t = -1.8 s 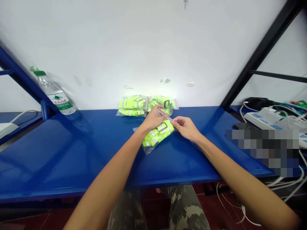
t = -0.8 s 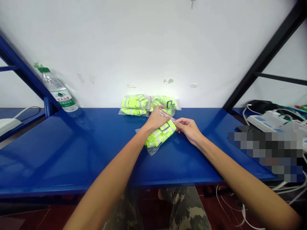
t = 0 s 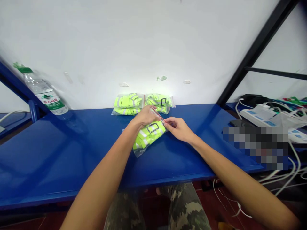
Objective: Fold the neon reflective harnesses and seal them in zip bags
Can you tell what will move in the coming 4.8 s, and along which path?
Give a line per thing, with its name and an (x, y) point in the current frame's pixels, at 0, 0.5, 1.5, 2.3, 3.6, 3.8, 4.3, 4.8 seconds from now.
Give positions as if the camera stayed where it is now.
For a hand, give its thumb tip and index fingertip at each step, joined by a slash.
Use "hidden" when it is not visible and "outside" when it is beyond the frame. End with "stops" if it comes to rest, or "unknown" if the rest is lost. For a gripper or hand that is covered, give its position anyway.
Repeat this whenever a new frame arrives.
neon reflective harness: (149, 134) (150, 133) (150, 130) (158, 120) (145, 119) (145, 119) (144, 120) (143, 123)
clear zip bag: (148, 135) (149, 133) (149, 131) (159, 120) (146, 119) (147, 119) (147, 119) (145, 123)
left hand: (163, 120)/(159, 109) (164, 121)/(162, 107) (161, 108)/(157, 102) (176, 127)/(169, 105) (157, 131)/(152, 134) (156, 130)/(152, 134) (157, 123)/(156, 123) (158, 120)/(153, 130)
right hand: (164, 125)/(163, 126) (163, 126)/(164, 127) (165, 120)/(171, 128) (172, 113)/(173, 123) (167, 128)/(168, 129) (165, 128)/(168, 129) (162, 120)/(163, 119) (159, 124)/(160, 119)

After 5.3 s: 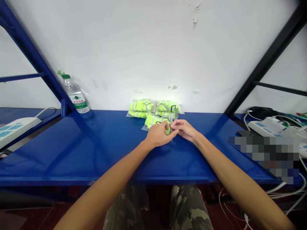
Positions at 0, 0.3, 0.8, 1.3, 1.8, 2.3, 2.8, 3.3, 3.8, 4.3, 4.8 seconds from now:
neon reflective harness: (157, 122) (155, 121) (155, 121) (158, 121) (159, 122) (159, 123) (176, 116) (169, 125) stops
clear zip bag: (158, 123) (156, 123) (156, 122) (159, 124) (161, 123) (158, 123) (139, 122) stops
left hand: (176, 131)/(168, 131) (168, 131)/(167, 132) (169, 129)/(165, 131) (172, 126)/(170, 134) (168, 123)/(166, 129) (148, 115)/(147, 118) (161, 114)/(155, 105) (165, 119)/(166, 119) (167, 124)/(169, 121) (167, 122)/(168, 119) (163, 122)/(165, 119)
right hand: (170, 128)/(172, 127) (169, 129)/(171, 129) (169, 126)/(170, 126) (171, 128)/(171, 128) (178, 120)/(178, 122) (166, 126)/(167, 131) (192, 112)/(187, 112) (177, 127)/(170, 122) (174, 129)/(170, 121) (177, 130)/(175, 126) (181, 127)/(178, 126)

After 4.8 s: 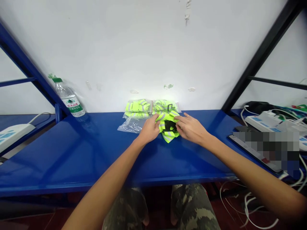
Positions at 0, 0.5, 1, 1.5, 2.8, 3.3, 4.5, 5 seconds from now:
neon reflective harness: (168, 126) (168, 127) (170, 128) (174, 129) (194, 115) stops
clear zip bag: (133, 126) (133, 126) (133, 126) (133, 126) (132, 132) stops
neon reflective harness: (165, 106) (165, 106) (165, 106) (165, 106) (164, 106) (171, 116) (172, 117) (165, 115)
clear zip bag: (166, 106) (166, 106) (166, 106) (166, 106) (164, 106) (171, 116) (172, 117) (166, 115)
left hand: (160, 122)/(161, 119) (167, 125)/(165, 118) (167, 127)/(166, 119) (166, 128)/(168, 122) (147, 126)/(139, 122) (152, 114)/(149, 113) (172, 122)/(171, 128) (148, 107)/(152, 116)
right hand: (177, 127)/(175, 126) (173, 130)/(171, 125) (175, 130)/(174, 125) (177, 132)/(179, 128) (177, 108)/(178, 109) (175, 107)/(175, 104) (175, 123)/(179, 123) (178, 117)/(180, 120)

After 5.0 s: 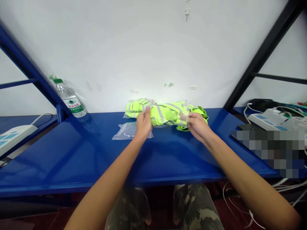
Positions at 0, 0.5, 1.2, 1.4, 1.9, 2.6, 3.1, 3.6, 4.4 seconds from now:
neon reflective harness: (167, 114) (190, 99) (177, 120) (176, 128) (173, 124) (167, 119) (166, 126) (168, 123) (171, 134)
clear zip bag: (167, 114) (138, 124) (133, 124) stops
left hand: (149, 106)/(154, 115) (129, 113)/(123, 114) (164, 122)/(166, 120) (172, 130)/(171, 123) (176, 131)/(174, 117) (165, 122)/(165, 110) (168, 119)/(165, 111) (172, 118)/(169, 111) (172, 119)/(167, 112)
right hand: (180, 116)/(182, 119) (205, 96)/(204, 96) (181, 108)/(184, 103) (177, 137)/(170, 124) (185, 118)/(178, 119) (176, 128)/(172, 114) (174, 123)/(171, 123) (176, 122)/(176, 117) (170, 133)/(169, 117)

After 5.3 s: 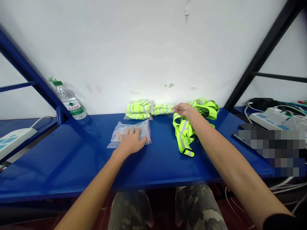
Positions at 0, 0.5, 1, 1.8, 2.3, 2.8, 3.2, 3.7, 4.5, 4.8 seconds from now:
neon reflective harness: (164, 109) (172, 120) (172, 120) (176, 118) (179, 117) (168, 123) (181, 117) (185, 124) (182, 125) (181, 126)
clear zip bag: (165, 109) (171, 118) (172, 119) (173, 118) (176, 117) (164, 122) (125, 128) (123, 130) stops
left hand: (146, 136)/(143, 129) (174, 111)/(169, 119) (178, 114)/(172, 123) (171, 112)/(171, 119) (156, 109)/(157, 111) (142, 101)/(146, 112) (138, 115)/(130, 105) (166, 125)/(173, 111) (179, 122)/(175, 113) (174, 124)/(175, 114)
right hand: (169, 106)/(174, 103) (170, 122)/(172, 116) (173, 121)/(177, 121) (174, 119)/(176, 113) (185, 112)/(185, 117) (184, 117)/(185, 120) (196, 102)/(195, 105) (199, 104)/(199, 108) (184, 125)/(183, 123) (188, 124)/(181, 127)

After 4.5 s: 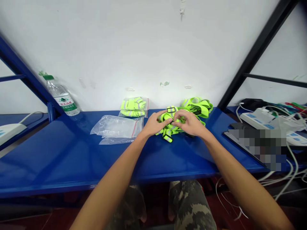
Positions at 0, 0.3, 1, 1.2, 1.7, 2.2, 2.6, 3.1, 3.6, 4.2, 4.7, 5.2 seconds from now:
neon reflective harness: (171, 122) (171, 124) (171, 122) (169, 121) (179, 122) (179, 122) (179, 122) (179, 122) (179, 122) (179, 122) hidden hidden
clear zip bag: (115, 127) (115, 127) (115, 127) (115, 127) (114, 129) (101, 135) (105, 135) stops
neon reflective harness: (133, 104) (133, 104) (133, 104) (133, 104) (133, 104) (136, 104) (160, 120) (160, 117) (160, 116) (162, 122) (160, 120) (168, 124)
clear zip bag: (134, 104) (134, 104) (134, 104) (134, 104) (134, 104) (137, 104) (161, 117) (160, 116) (161, 115) (161, 122) (160, 121) (122, 121)
left hand: (171, 120)/(168, 111) (167, 122)/(168, 112) (165, 120)/(165, 107) (160, 119)/(158, 107) (135, 121)/(129, 111) (129, 130)/(128, 122) (166, 109)/(159, 117) (161, 112)/(159, 117) (160, 111)/(158, 116) (161, 114)/(158, 114) (149, 110)/(147, 105) (104, 105)/(107, 103)
right hand: (176, 123)/(175, 121) (180, 122)/(173, 125) (174, 127)/(175, 124) (180, 125)/(176, 115) (161, 107)/(160, 103) (149, 100)/(150, 98) (156, 120)/(163, 117) (162, 116)/(163, 118) (165, 115)/(168, 117) (167, 124)/(169, 124) (165, 128)/(164, 123) (174, 122)/(171, 112)

